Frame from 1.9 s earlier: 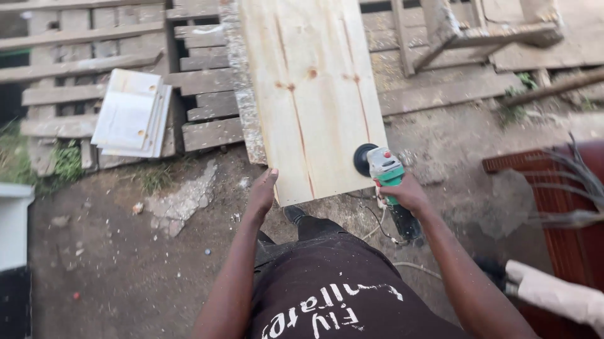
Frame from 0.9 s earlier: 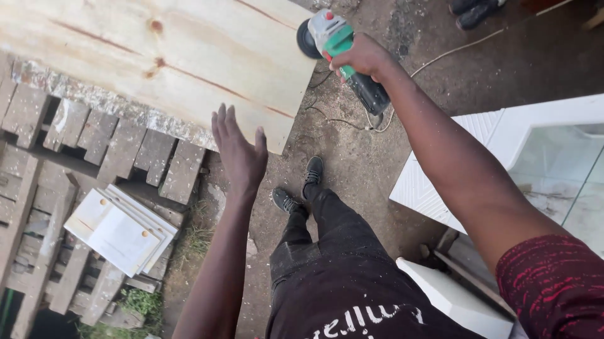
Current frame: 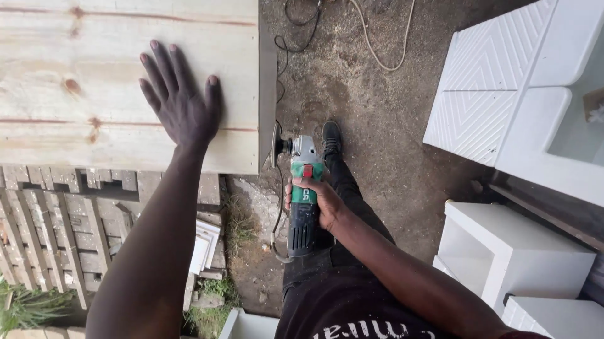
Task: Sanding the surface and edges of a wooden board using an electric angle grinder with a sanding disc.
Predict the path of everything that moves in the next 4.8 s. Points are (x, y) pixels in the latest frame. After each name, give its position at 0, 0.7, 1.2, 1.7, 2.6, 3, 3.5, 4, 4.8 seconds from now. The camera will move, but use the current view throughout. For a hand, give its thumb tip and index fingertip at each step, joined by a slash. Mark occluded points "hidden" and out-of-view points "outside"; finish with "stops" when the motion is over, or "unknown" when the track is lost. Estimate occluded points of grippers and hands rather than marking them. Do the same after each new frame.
green and black angle grinder with sanding disc: (304, 186) (291, 200) (293, 177) (296, 150) (298, 109) (299, 68) (301, 95) (298, 127) (294, 174)
left hand: (212, 74)/(168, 41) (214, 124)/(132, 67) (217, 123)/(134, 65) (220, 122)/(136, 65) (219, 123)/(136, 65) (219, 123)/(136, 66) stops
right hand: (295, 181)/(291, 181) (277, 198)/(275, 197) (280, 179)/(278, 179) (281, 152)/(279, 154) (280, 107)/(278, 110) (280, 62)/(279, 67) (281, 92)/(281, 95) (279, 125)/(278, 126) (278, 176)/(277, 175)

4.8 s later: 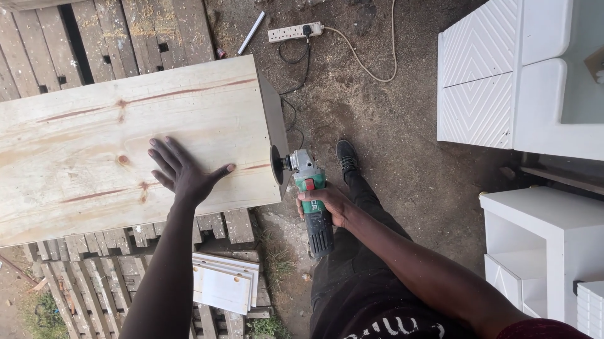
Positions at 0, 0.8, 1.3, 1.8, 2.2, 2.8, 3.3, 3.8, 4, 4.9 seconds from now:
green and black angle grinder with sanding disc: (311, 194) (317, 223) (327, 232) (315, 220) (311, 200) (303, 158) (296, 87) (321, 62) (325, 92) (304, 115)
right hand: (297, 199)/(297, 199) (303, 229)/(304, 227) (316, 232)/(311, 232) (304, 221)/(300, 219) (298, 202)/(296, 201) (289, 157)/(288, 160) (285, 82)/(285, 86) (308, 54)/(307, 62) (314, 86)/(311, 91) (291, 113)/(288, 115)

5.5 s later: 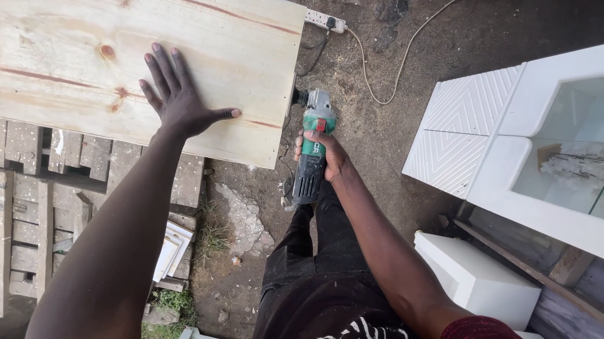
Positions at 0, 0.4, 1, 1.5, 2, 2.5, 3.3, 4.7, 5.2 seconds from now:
green and black angle grinder with sanding disc: (315, 139) (306, 186) (309, 192) (322, 143) (342, 51) (329, 119) (326, 137) (335, 40) (341, 53)
left hand: (244, 115)/(173, 50) (245, 115)/(173, 50) (244, 115)/(174, 49) (245, 114)/(179, 48) (244, 115)/(178, 49) (245, 115)/(178, 48) (243, 112)/(178, 49) (231, 103)/(174, 53) (236, 103)/(175, 51)
right hand: (307, 136)/(302, 135) (296, 185)/(292, 181) (293, 208)/(298, 199) (304, 156)/(310, 146) (324, 73)/(333, 58) (317, 139)/(322, 116) (320, 155)/(321, 128) (329, 72)/(337, 41) (328, 52)/(325, 52)

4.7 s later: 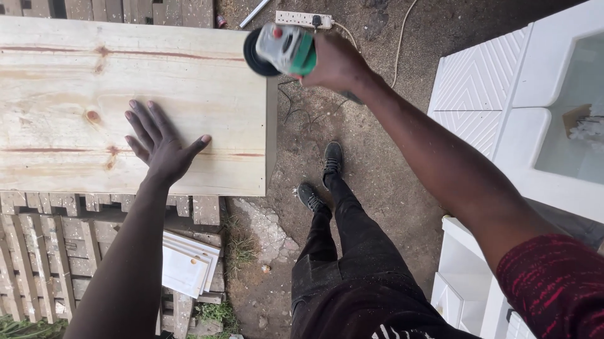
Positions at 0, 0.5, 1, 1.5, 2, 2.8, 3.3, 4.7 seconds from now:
green and black angle grinder with sanding disc: (300, 55) (307, 68) (304, 131) (306, 195) (311, 231) (310, 115) (309, 175) (316, 113)
left hand: (212, 136)/(150, 101) (216, 136)/(150, 99) (221, 138)/(151, 99) (221, 140)/(150, 98) (222, 141)/(152, 99) (224, 143)/(151, 103) stops
right hand: (301, 88)/(304, 54) (292, 70)/(293, 68) (292, 135)/(288, 132) (295, 199)/(293, 197) (302, 237)/(301, 234) (298, 118)/(296, 117) (298, 181)/(295, 176) (303, 118)/(300, 118)

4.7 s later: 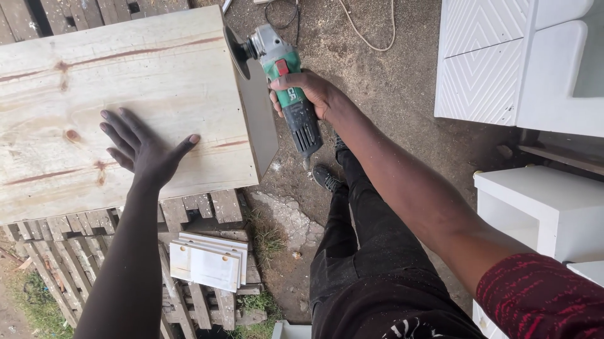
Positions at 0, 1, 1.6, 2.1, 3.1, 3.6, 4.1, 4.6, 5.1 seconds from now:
green and black angle grinder with sanding disc: (286, 81) (306, 192) (320, 212) (296, 208) (296, 208) (298, 203) (299, 198) (300, 192) (302, 186)
left hand: (202, 138)/(118, 109) (200, 137)/(116, 108) (198, 133)/(120, 108) (189, 126)/(126, 112) (188, 128)/(123, 111) stops
right hand: (272, 90)/(271, 91) (296, 201)/(294, 197) (310, 218)/(311, 216) (283, 212)/(284, 210) (284, 211)/(284, 207) (286, 206)/(287, 202) (287, 202)/(290, 199) (287, 194)/(289, 192) (289, 189)/(290, 187)

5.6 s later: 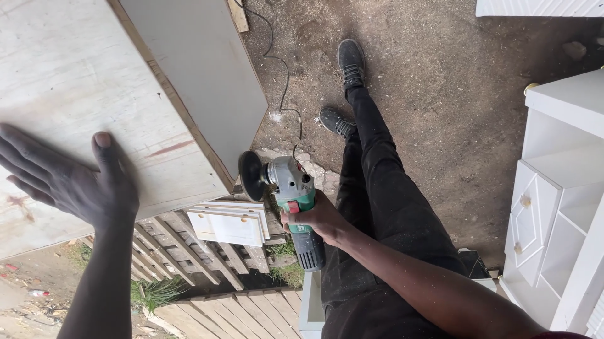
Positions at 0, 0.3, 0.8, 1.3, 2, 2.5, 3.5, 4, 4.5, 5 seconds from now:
green and black angle grinder with sanding disc: (297, 206) (297, 193) (298, 177) (300, 166) (299, 148) (299, 140) (310, 131) (301, 125) (297, 128) (296, 127)
left hand: (101, 136)/(2, 133) (101, 138)/(6, 134) (101, 141)/(10, 139) (102, 141)/(12, 138) (102, 144)/(13, 145) (99, 146)/(27, 149) unknown
right hand: (283, 219)/(283, 209) (281, 204)/(283, 198) (284, 185)/(284, 178) (285, 173)/(288, 170) (287, 155)/(289, 152) (287, 146)/(289, 145) (295, 130)/(299, 132) (289, 128)/(291, 131) (285, 133)/(286, 135) (283, 133)/(284, 135)

